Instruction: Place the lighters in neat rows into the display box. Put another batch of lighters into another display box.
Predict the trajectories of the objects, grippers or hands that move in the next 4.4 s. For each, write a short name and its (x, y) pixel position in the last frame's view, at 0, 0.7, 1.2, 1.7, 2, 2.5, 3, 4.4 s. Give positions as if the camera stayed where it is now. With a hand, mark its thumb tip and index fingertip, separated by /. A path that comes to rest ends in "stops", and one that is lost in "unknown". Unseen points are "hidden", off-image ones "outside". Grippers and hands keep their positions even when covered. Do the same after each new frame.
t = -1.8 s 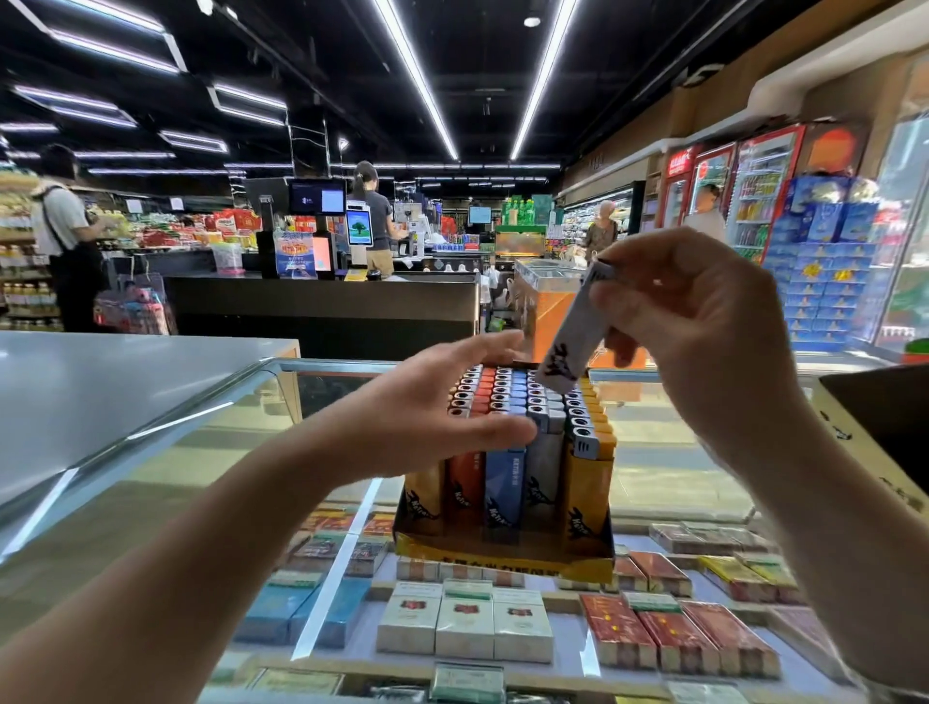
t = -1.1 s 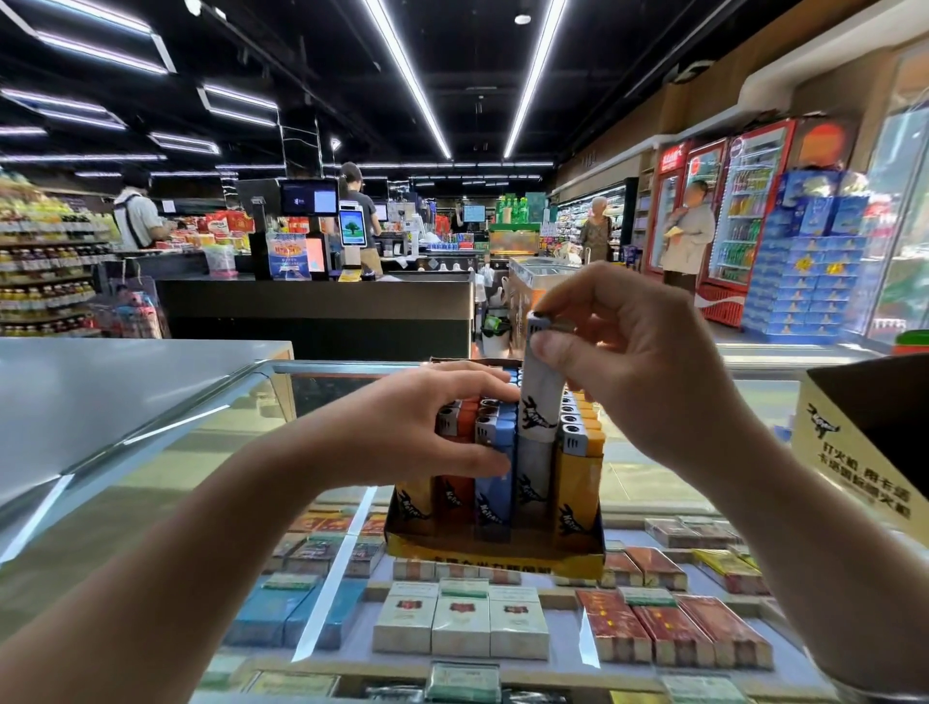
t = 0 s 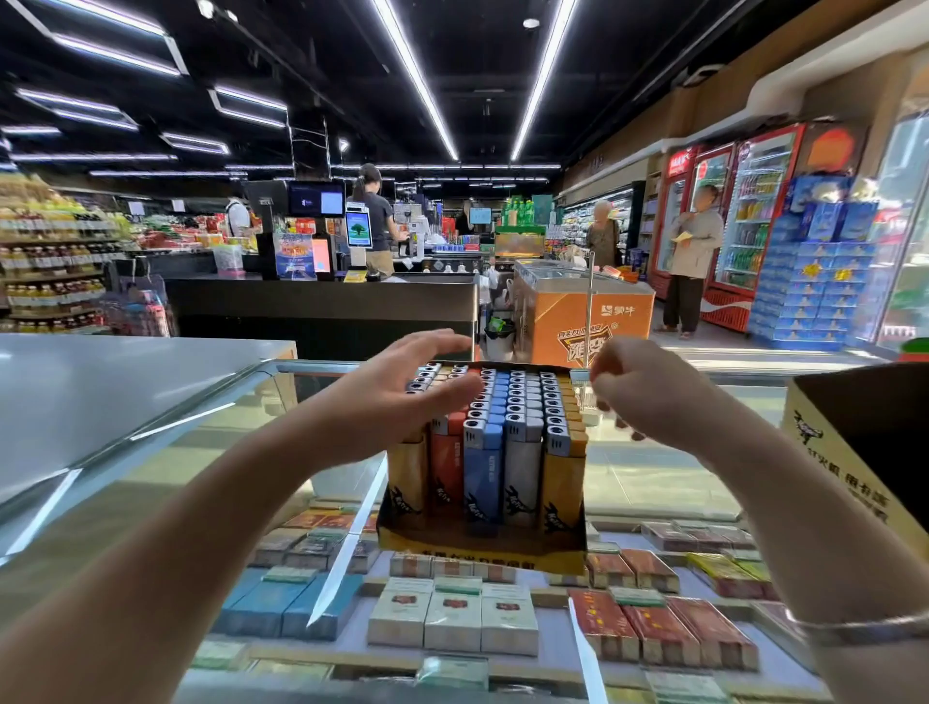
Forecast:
grey lighter: (523, 472) (444, 455) (379, 433) (374, 432) stops
full display box of lighters: (486, 464) (417, 448) (360, 430) (342, 426) stops
yellow display box with black insert: (864, 443) (864, 443) (864, 443) (864, 443) (864, 443) outside (702, 418) (661, 439)
left hand: (491, 396)/(491, 339) (401, 375)/(388, 361) (329, 359)/(308, 346) (410, 336)/(421, 318) (721, 402)/(746, 387) outside/(862, 407) (633, 429)/(624, 385) (571, 442)/(564, 374)
right hand: (584, 380)/(581, 385) (497, 515)/(474, 431) (409, 467)/(376, 437) (504, 403)/(496, 362) (750, 375)/(723, 355) outside (732, 407)/(734, 379) (802, 469)/(787, 430)

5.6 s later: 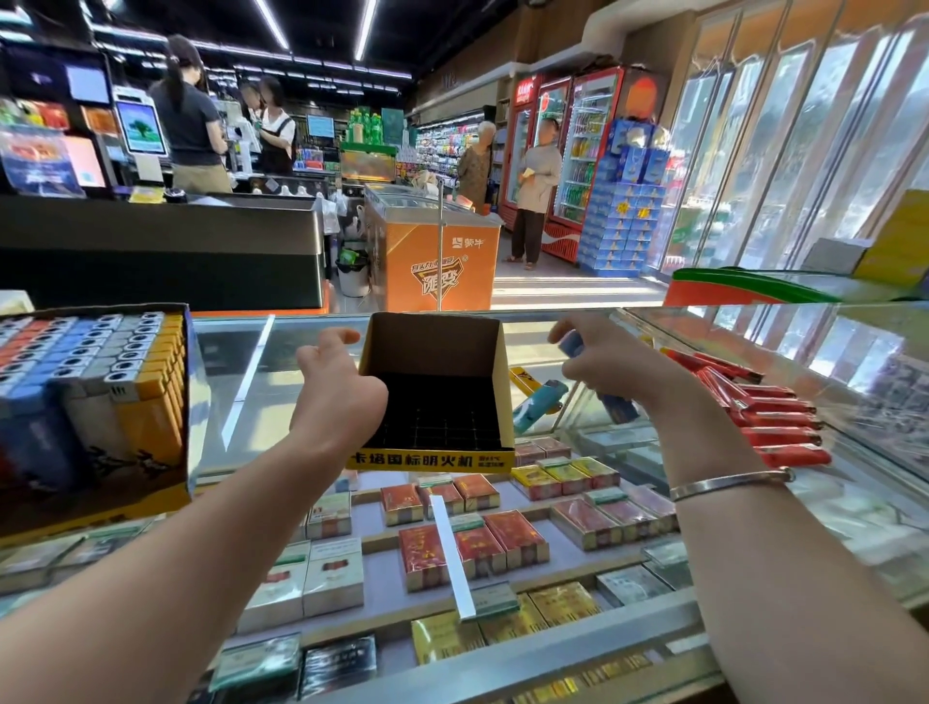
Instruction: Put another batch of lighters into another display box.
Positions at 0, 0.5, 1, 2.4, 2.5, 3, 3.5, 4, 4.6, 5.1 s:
yellow display box with black insert: (433, 392) (432, 391) (434, 391) (411, 412) (416, 414) (437, 428) (437, 428) (429, 416) (428, 424) (421, 426)
blue lighter: hidden hidden hidden (519, 423) (517, 407) (413, 331) (373, 340) (387, 357) (366, 367) (360, 364)
yellow lighter: (531, 388) (531, 388) (515, 386) (526, 404) (527, 390) (443, 326) (459, 289) (488, 319) (484, 326) (477, 293)
teal lighter: (540, 405) (544, 362) (522, 367) (530, 388) (533, 378) (461, 318) (479, 285) (499, 314) (495, 319) (497, 285)
blue lighter: (599, 380) (614, 391) (572, 415) (563, 428) (562, 419) (485, 330) (495, 304) hidden hidden (511, 307)
left hand: (368, 393)/(358, 335) (364, 395)/(358, 340) (367, 392)/(358, 328) (344, 423)/(341, 327) (346, 425)/(352, 334) (400, 353)/(400, 345) (348, 302)/(361, 287) (389, 332)/(391, 322) (363, 340)/(377, 325) (363, 342)/(375, 306)
right hand: (566, 372)/(546, 345) (550, 380)/(545, 354) (500, 377)/(524, 364) (528, 445)/(534, 426) (528, 433)/(538, 418) (420, 377)/(427, 349) (429, 320)/(434, 296) (473, 342)/(477, 324) (476, 346)/(471, 317) (438, 314)/(459, 298)

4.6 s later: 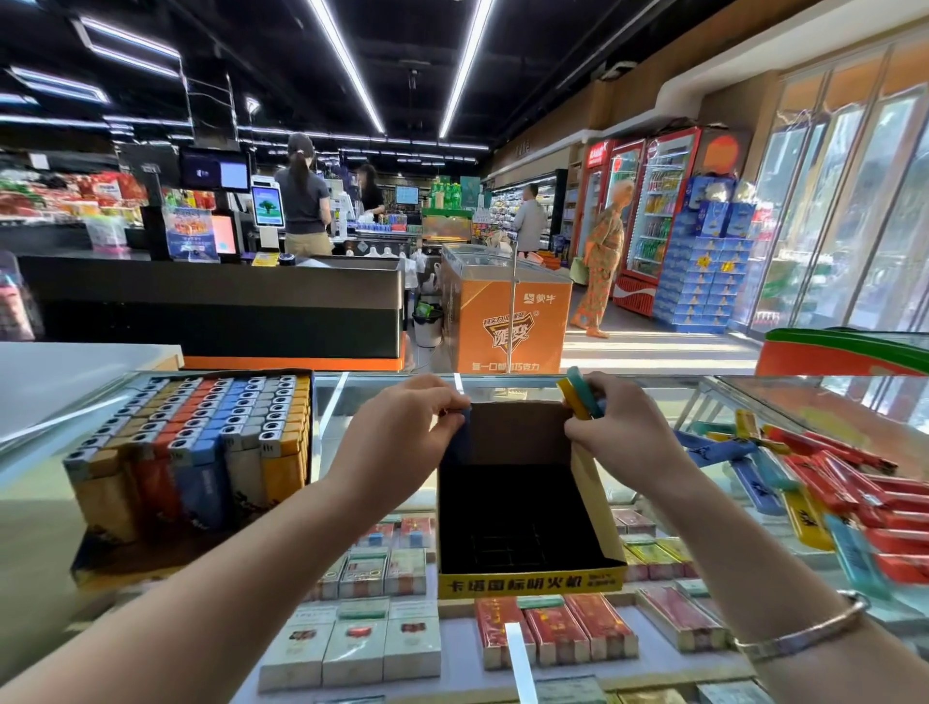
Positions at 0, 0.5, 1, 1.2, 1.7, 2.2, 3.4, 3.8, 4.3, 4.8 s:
yellow lighter: (573, 399) (576, 369) (524, 433) (525, 431) (510, 417) (486, 409) (488, 438) (486, 451) stops
teal lighter: (584, 392) (591, 363) (541, 393) (542, 390) (580, 391) (614, 370) (601, 382) (558, 398) (542, 388) (507, 402)
blue lighter: hidden (607, 387) (578, 471) (578, 469) (599, 448) (622, 413) (623, 438) (600, 455) (594, 453) hidden
left hand: (461, 409)/(473, 395) (461, 412)/(472, 378) (507, 416)/(514, 364) (517, 428)/(513, 375) (499, 424)/(496, 405) (482, 412)/(476, 373) (475, 415)/(492, 400) (486, 431)/(496, 394) (522, 435)/(514, 401) (487, 386)/(502, 342)
right hand: (565, 419)/(560, 388) (535, 392)/(553, 374) (508, 406)/(505, 417) (512, 399)/(504, 417) (544, 376)/(550, 384) (576, 369)/(584, 385) (582, 346)/(564, 363) (551, 364)/(515, 383) (545, 368)/(551, 368) (566, 389)/(564, 397)

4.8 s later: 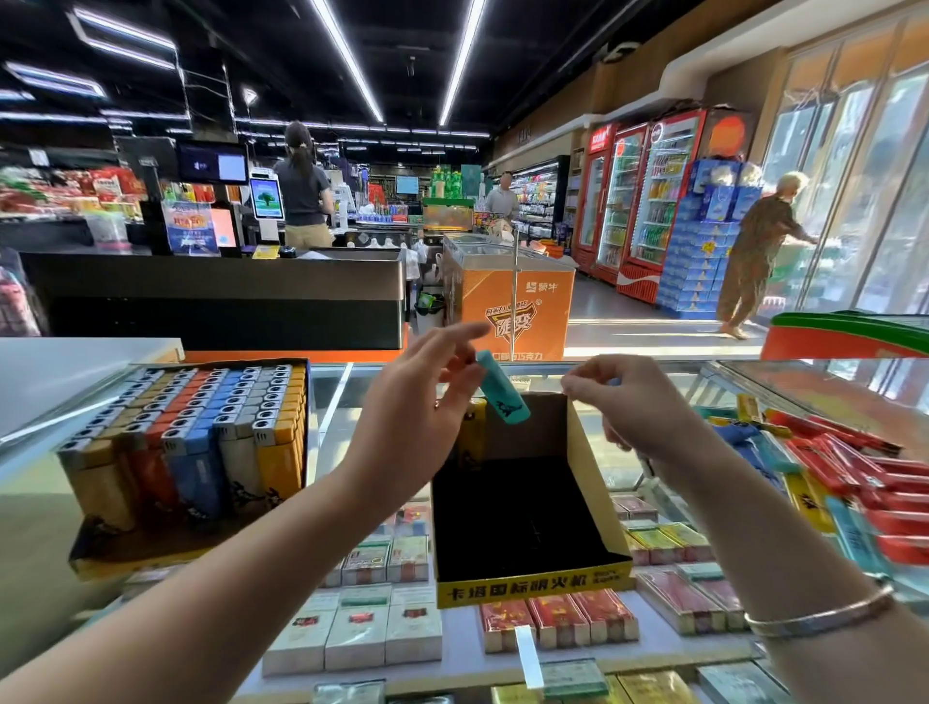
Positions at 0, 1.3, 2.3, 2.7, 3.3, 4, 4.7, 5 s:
yellow display box with black insert: (524, 499) (524, 499) (520, 502) (519, 501) (522, 496) (549, 498) stops
teal lighter: (501, 388) (527, 433) stops
blue lighter: hidden (604, 390) (454, 405) (446, 435) (487, 437) stops
blue lighter: hidden hidden hidden hidden (752, 472) (752, 472) (752, 472) (703, 444)
left hand: (481, 372)/(496, 327) (507, 427)/(513, 358) (453, 378)/(466, 352) (459, 417)/(477, 402) (457, 424)/(456, 393) (482, 432)/(474, 387) (477, 436)/(478, 400) (478, 437)/(476, 400)
right hand: (562, 374)/(561, 383) (608, 349)/(624, 349) (537, 404)/(534, 377) (533, 425)/(522, 397) (576, 425)/(537, 399) (750, 449)/(764, 438) (747, 432)/(743, 422) (711, 445)/(716, 429)

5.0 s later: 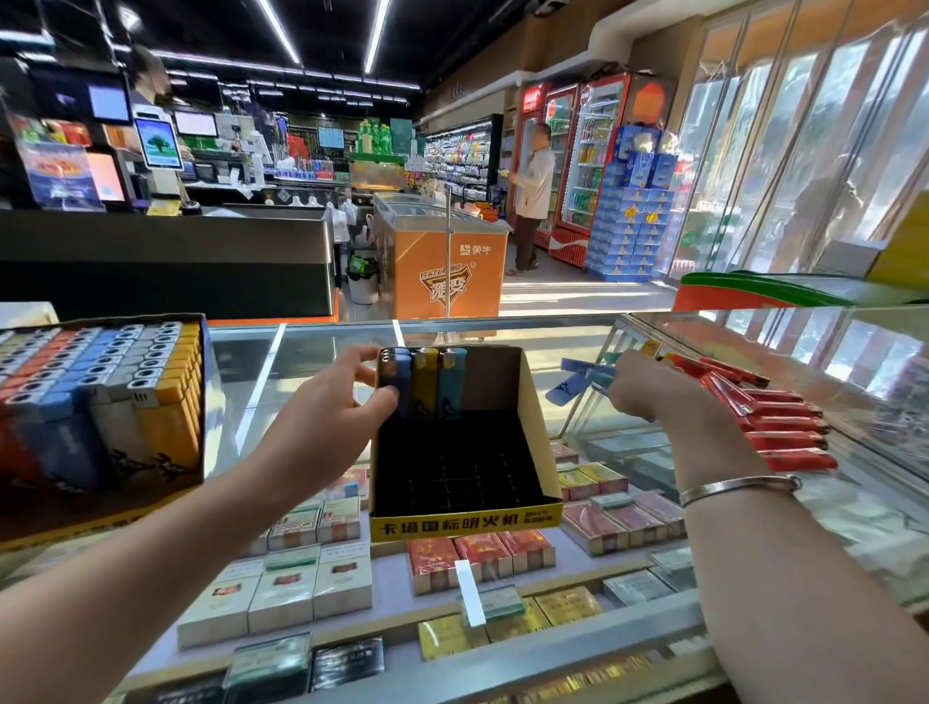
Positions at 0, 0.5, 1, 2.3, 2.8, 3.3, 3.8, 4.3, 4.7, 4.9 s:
yellow display box with black insert: (462, 443) (461, 441) (463, 441) (443, 443) (443, 443) (443, 443) (443, 443) (449, 442) stops
blue lighter: (569, 388) (569, 388) (566, 387) (371, 371) (367, 392) (358, 399) (358, 399) hidden hidden hidden
blue lighter: (601, 379) (602, 353) (580, 406) (488, 294) (493, 298) (456, 333) (425, 383) (368, 406) stops
teal lighter: hidden (607, 335) (566, 366) (522, 285) (518, 289) (479, 307) (446, 337) (508, 294) (465, 336) (464, 336)
left hand: (395, 388)/(392, 351) (396, 388)/(391, 350) (399, 386)/(394, 352) (390, 358)/(401, 337) (388, 381)/(395, 372) (395, 358)/(404, 336) (423, 360)/(424, 356) (394, 388)/(396, 362) (391, 376)/(395, 359) (387, 372)/(403, 356)
right hand: (617, 386)/(622, 372) (592, 361)/(599, 359) (565, 403)/(570, 396) (472, 297)/(478, 304) (472, 300)/(479, 311) (436, 344)/(438, 338) (406, 367)/(408, 378) (472, 288)/(462, 307) (439, 348)/(433, 356) (437, 350)/(431, 355)

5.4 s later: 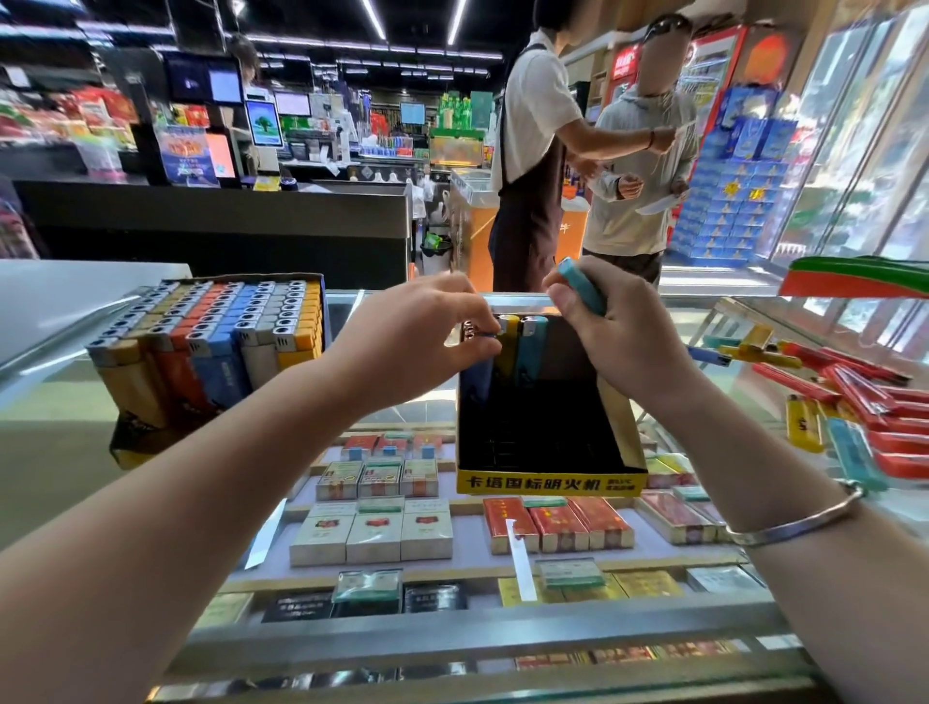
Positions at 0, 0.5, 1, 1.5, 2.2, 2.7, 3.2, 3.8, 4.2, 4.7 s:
yellow display box with black insert: (547, 405) (549, 409) (548, 404) (543, 406) (541, 408) (549, 411) (556, 413) (555, 412) (611, 420) (625, 420)
teal lighter: (582, 287) (542, 325) (525, 352) (541, 341) (538, 357) (548, 360) stops
yellow lighter: (803, 422) (803, 422) (803, 422) (803, 422) (803, 422) hidden hidden (791, 405) (852, 381) hidden
left hand: (501, 341)/(501, 329) (548, 329)/(546, 298) (524, 337)/(538, 304) (572, 329)/(553, 303) (540, 323)/(544, 308) (534, 371)/(540, 312) (535, 372)/(547, 318) (538, 369)/(549, 314) (568, 385)/(592, 314) (561, 426)/(543, 313)
right hand: (548, 283)/(548, 297) (504, 338)/(528, 324) (563, 333)/(547, 309) (574, 344)/(559, 338) (582, 345)/(559, 341) (649, 307)/(651, 314) (746, 395)/(763, 373) (763, 361)/(763, 324) (857, 399)/(855, 388) (757, 427)/(798, 396)

